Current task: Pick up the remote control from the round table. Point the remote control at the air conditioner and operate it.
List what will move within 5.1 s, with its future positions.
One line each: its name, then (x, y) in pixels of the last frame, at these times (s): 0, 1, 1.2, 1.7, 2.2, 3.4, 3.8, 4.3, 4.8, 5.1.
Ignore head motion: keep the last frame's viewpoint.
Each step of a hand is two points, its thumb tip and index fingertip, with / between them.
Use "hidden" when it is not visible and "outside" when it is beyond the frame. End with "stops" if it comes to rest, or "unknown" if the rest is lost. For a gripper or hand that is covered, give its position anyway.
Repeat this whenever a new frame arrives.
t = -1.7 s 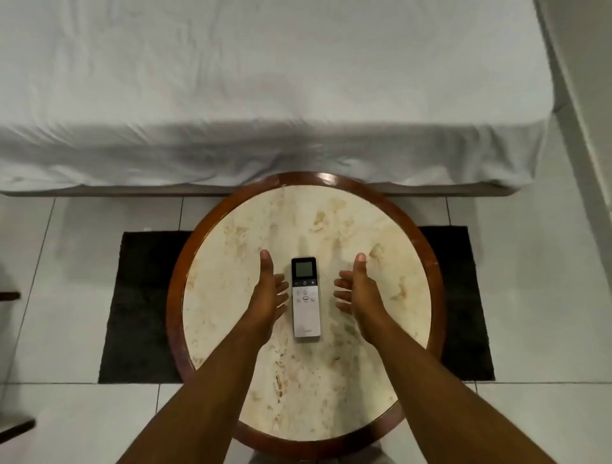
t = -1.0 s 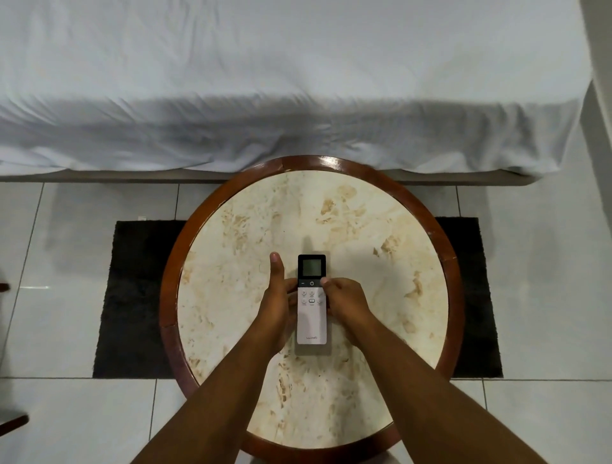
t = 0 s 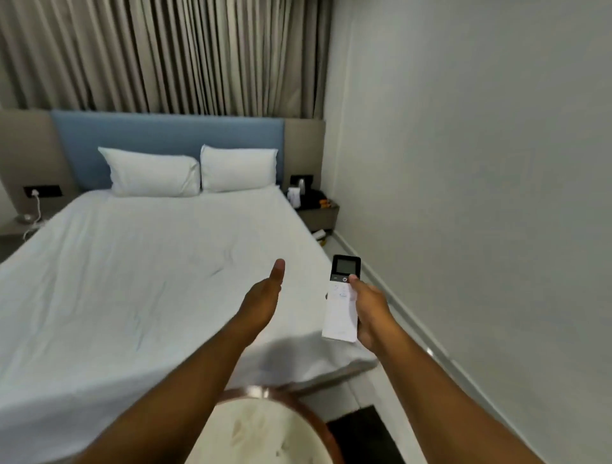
white and black remote control: (342, 298) outside outside outside outside outside outside outside outside outside
left hand: (286, 254)/(293, 282) outside outside outside outside outside outside outside outside outside
right hand: (355, 272)/(344, 283) outside outside outside outside outside outside outside outside outside

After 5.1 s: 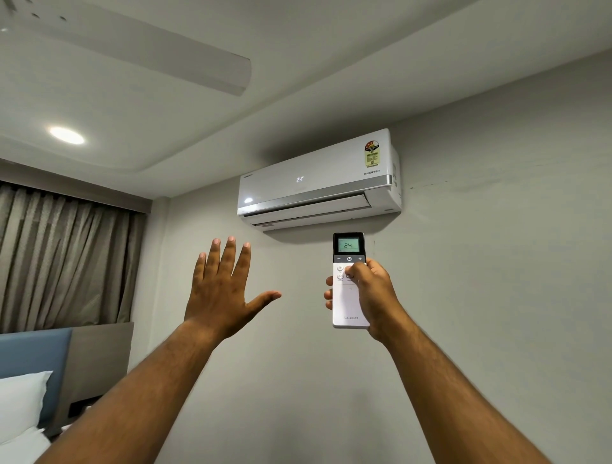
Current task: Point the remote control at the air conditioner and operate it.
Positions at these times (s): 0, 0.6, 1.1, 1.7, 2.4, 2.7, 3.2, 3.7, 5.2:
white and black remote control: (350, 280) (347, 280) (346, 278) (344, 278) (342, 283) (343, 283) (341, 282) (332, 283) (335, 282)
right hand: (348, 271)/(343, 266) (345, 271)/(340, 265) (343, 268)/(338, 263) (341, 270)/(336, 264) (339, 273)/(334, 267) (340, 273)/(335, 267) (338, 273)/(334, 265) (329, 275)/(325, 268) (333, 268)/(330, 267)

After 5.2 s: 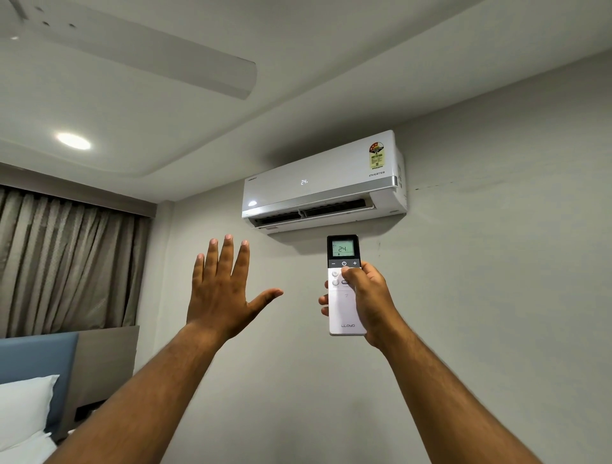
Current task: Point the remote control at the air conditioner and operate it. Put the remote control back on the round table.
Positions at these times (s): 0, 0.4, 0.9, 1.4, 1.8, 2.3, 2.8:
white and black remote control: (345, 284) (325, 296) (199, 379) outside outside hidden hidden
left hand: (276, 290)/(240, 240) (259, 284)/(229, 265) (174, 362)/(180, 368) outside outside unknown
right hand: (343, 270)/(340, 269) (329, 280)/(321, 282) (203, 359)/(192, 359) outside outside unknown

